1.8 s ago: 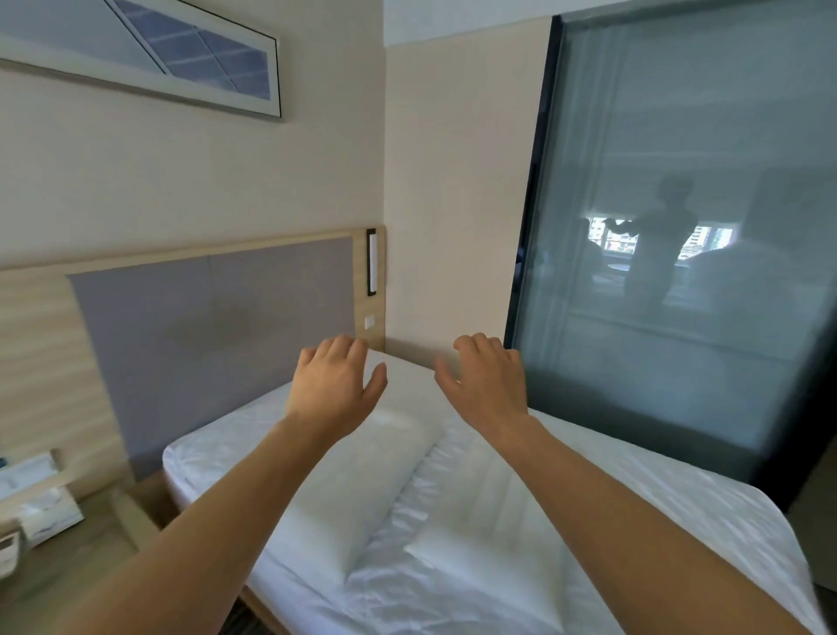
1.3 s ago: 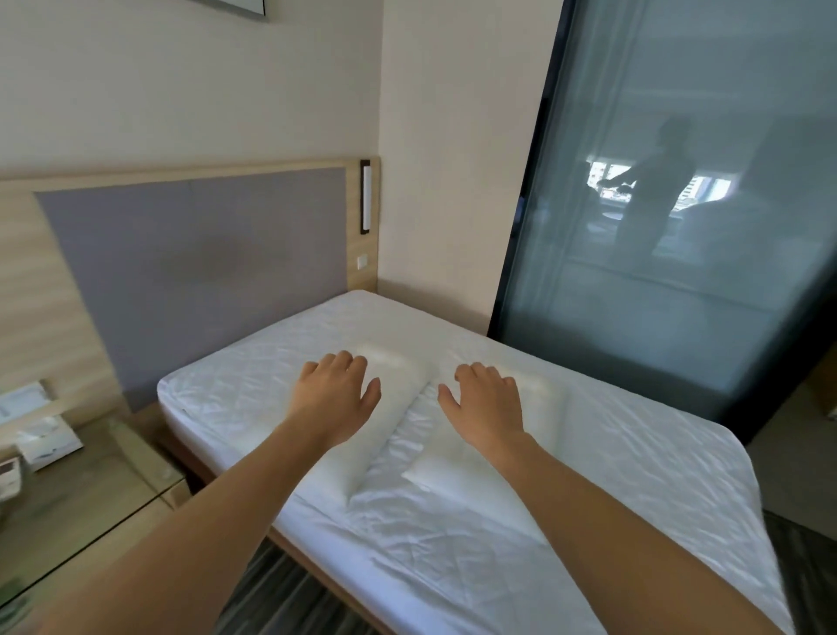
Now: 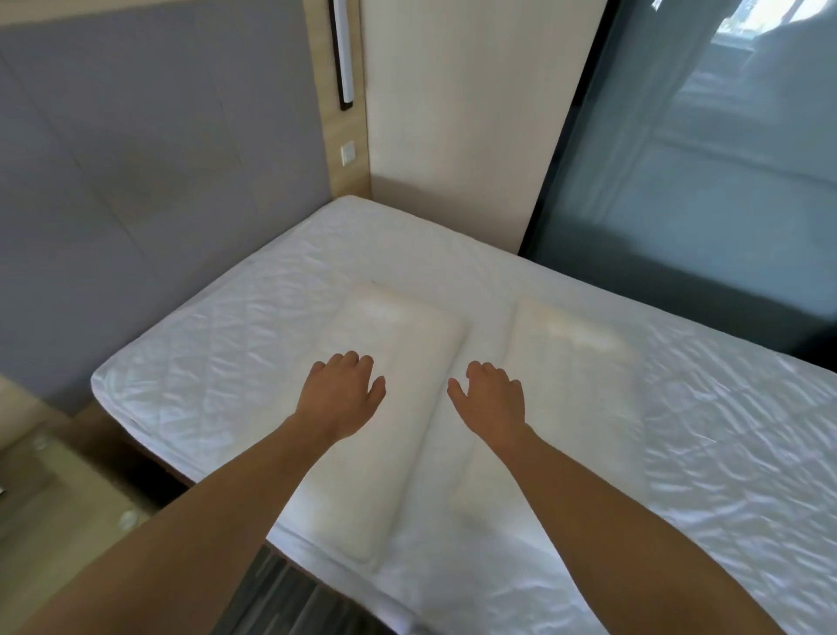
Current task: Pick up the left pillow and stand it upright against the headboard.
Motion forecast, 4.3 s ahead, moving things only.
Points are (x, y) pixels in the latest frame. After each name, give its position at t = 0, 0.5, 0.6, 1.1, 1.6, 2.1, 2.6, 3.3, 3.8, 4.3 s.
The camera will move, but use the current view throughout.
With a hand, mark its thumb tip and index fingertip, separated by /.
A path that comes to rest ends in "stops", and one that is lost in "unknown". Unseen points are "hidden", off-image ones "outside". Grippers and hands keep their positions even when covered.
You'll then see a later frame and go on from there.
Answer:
white channel-stitched pillow: (366, 422) (366, 422) (366, 422) (366, 422) (390, 391) (384, 389) (353, 358) (193, 279) (79, 192) (60, 188)
left hand: (377, 379)/(359, 379) (360, 298)/(350, 299) (357, 288)/(348, 290) (377, 270)/(371, 269) (402, 295)/(395, 294) (396, 297)/(382, 291) (351, 257)/(334, 246) (118, 134)/(74, 146) outside outside
right hand: (454, 378)/(472, 381) (415, 317)/(432, 324) (408, 309)/(425, 316) (409, 284)/(426, 288) (414, 300)/(434, 310) (405, 300)/(430, 307) (363, 257)/(399, 260) (147, 143)/(207, 127) (17, 64)/(73, 40) outside/(33, 41)

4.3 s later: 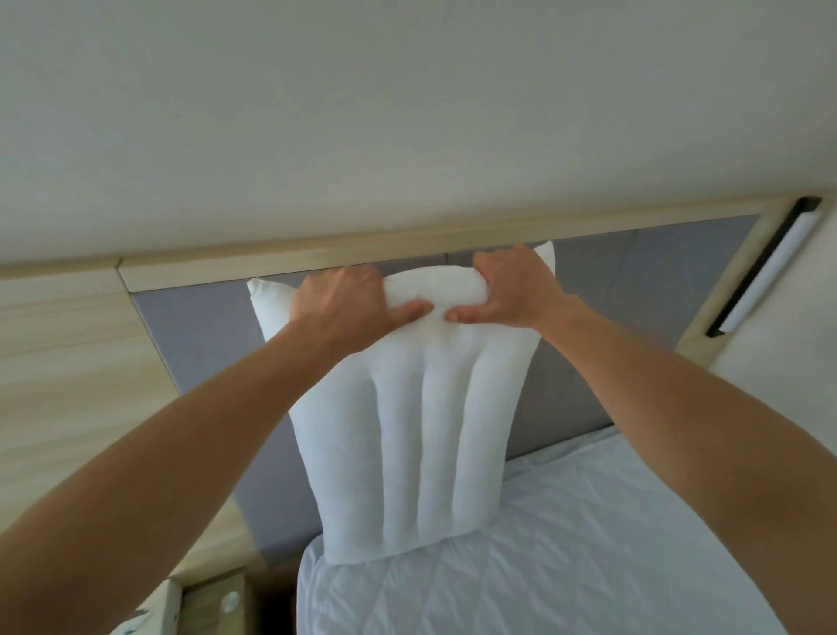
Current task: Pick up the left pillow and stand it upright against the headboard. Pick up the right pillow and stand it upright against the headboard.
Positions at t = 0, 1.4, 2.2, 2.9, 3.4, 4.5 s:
white channel-stitched pillow: (412, 422) (428, 452) stops
left hand: (432, 303)/(367, 306) (486, 319)/(445, 267) outside unknown
right hand: (445, 312)/(490, 284) (504, 340)/(538, 274) outside unknown

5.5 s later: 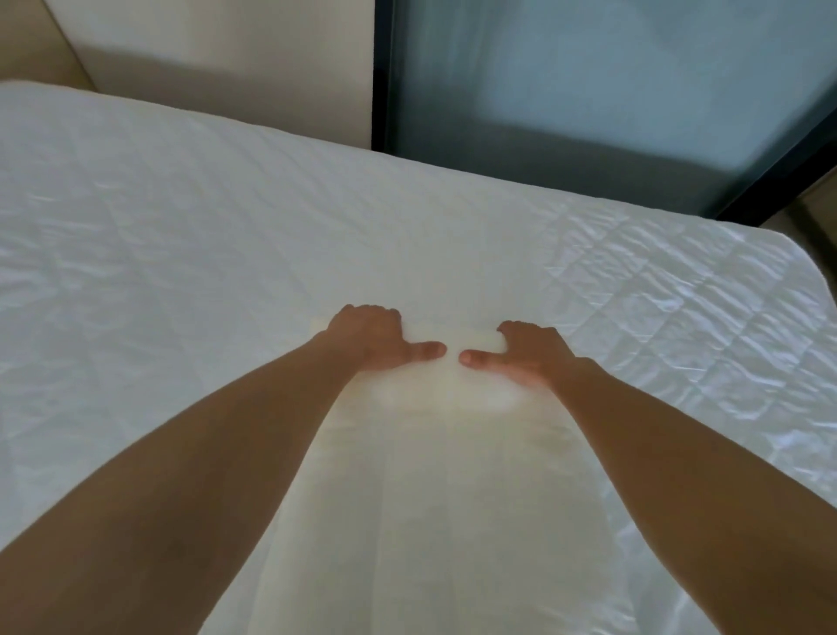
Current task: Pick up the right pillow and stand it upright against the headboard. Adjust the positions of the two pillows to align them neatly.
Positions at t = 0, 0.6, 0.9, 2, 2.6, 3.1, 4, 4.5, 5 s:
white channel-stitched pillow: (438, 504) (391, 591) hidden hidden outside outside outside outside outside
left hand: (445, 348)/(390, 337) (265, 272)/(89, 211) unknown
right hand: (460, 353)/(495, 345) (398, 262)/(533, 205) unknown

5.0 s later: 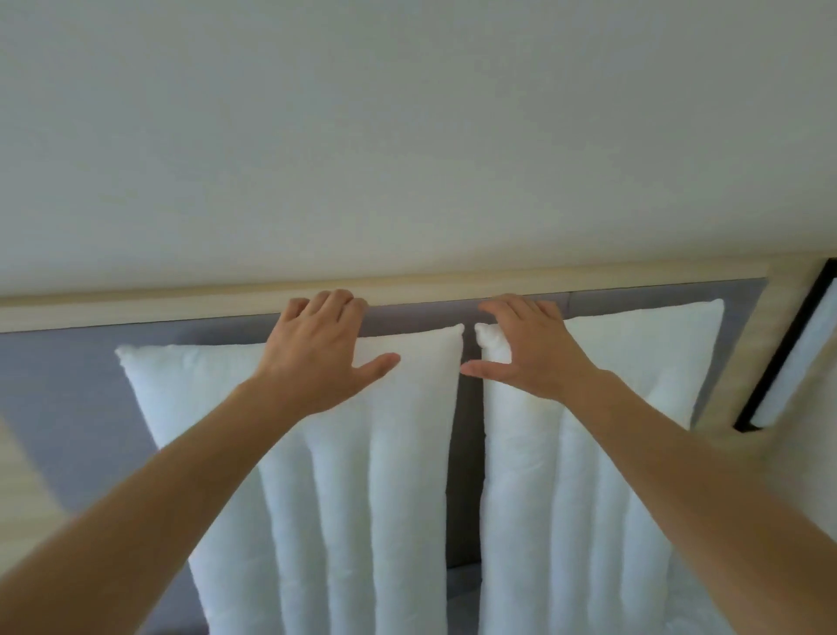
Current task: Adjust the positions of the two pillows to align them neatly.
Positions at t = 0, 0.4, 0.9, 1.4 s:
white channel-stitched pillow: (327, 498) (283, 523) (251, 532) (264, 515)
left hand: (392, 351)/(356, 309) (267, 374)/(219, 370) (247, 372)/(197, 375) (261, 367)/(212, 371)
right hand: (464, 364)/(484, 308) (337, 365)/(384, 346) (314, 357)/(374, 355) (331, 353)/(385, 343)

